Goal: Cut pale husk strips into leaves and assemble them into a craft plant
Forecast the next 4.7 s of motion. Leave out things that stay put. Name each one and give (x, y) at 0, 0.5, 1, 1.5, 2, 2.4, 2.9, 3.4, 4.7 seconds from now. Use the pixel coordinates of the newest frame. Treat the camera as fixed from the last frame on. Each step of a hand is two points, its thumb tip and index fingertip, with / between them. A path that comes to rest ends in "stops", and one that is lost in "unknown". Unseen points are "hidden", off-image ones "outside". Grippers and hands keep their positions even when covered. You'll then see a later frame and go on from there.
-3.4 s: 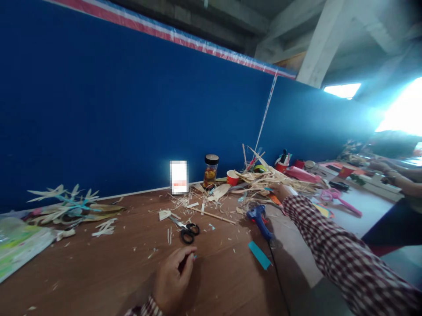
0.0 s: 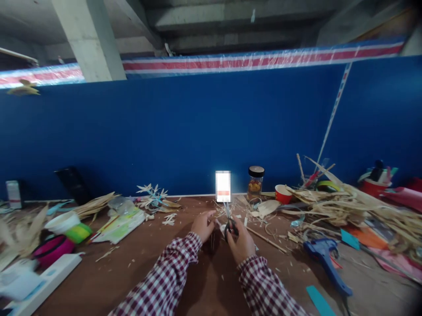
black-handled scissors: (230, 223) (226, 231) (231, 231) (228, 234) (229, 233) (233, 224) stops
teal paper strip: (320, 300) (320, 300) (320, 300) (320, 300) (320, 300) (320, 300) (304, 295) hidden (350, 237)
right hand: (229, 231)/(231, 217) (229, 238)/(229, 221) (233, 238)/(236, 232) (231, 241)/(233, 237) (233, 238)/(237, 221) (246, 265)/(244, 256) outside/(305, 313) unknown

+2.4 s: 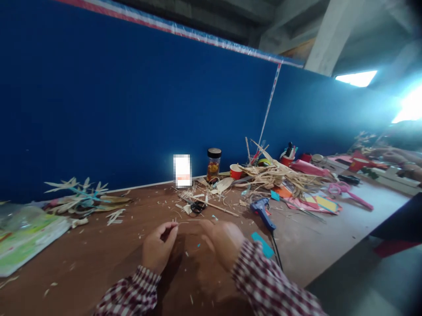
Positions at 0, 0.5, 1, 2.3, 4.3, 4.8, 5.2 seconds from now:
black-handled scissors: (194, 205) (194, 205) (194, 205) (194, 205) (202, 199) (173, 224) (169, 225)
teal paper strip: (262, 244) (250, 242) hidden (277, 191) stops
small pale husk piece: hidden hidden hidden (174, 226) (154, 226) (159, 219) (156, 217)
left hand: (176, 228)/(177, 226) (177, 228)/(178, 227) (176, 228)/(177, 226) (176, 227)/(177, 223) (161, 221)/(163, 221) (160, 220)/(161, 220) (160, 219)/(159, 221)
right hand: (207, 236)/(205, 229) (260, 253)/(251, 253) unknown

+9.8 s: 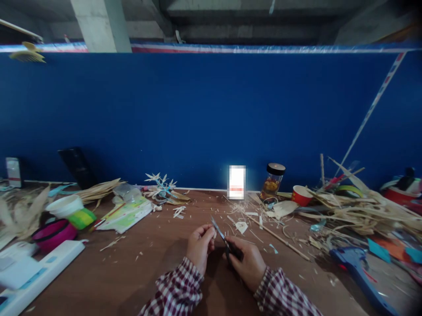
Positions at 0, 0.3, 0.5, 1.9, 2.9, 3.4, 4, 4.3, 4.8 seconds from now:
right hand: (227, 254)/(222, 239) (228, 255)/(223, 240) (227, 254)/(222, 239) (230, 254)/(222, 238) (229, 254)/(222, 239) (229, 254)/(222, 239) (230, 254)/(223, 240) (232, 246)/(227, 235) (231, 249)/(227, 236)

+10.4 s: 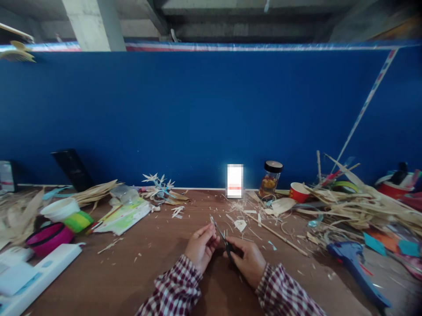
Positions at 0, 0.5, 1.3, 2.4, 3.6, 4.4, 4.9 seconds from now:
left hand: (215, 228)/(213, 225) (214, 228)/(212, 226) (215, 227)/(210, 228) (211, 223)/(209, 223) (215, 226)/(213, 226) (214, 224)/(212, 224) (203, 219)/(203, 217)
right hand: (228, 253)/(219, 238) (228, 251)/(219, 240) (228, 248)/(223, 237) (225, 254)/(222, 240) (227, 252)/(221, 240) (230, 242)/(225, 233) (230, 242)/(225, 234)

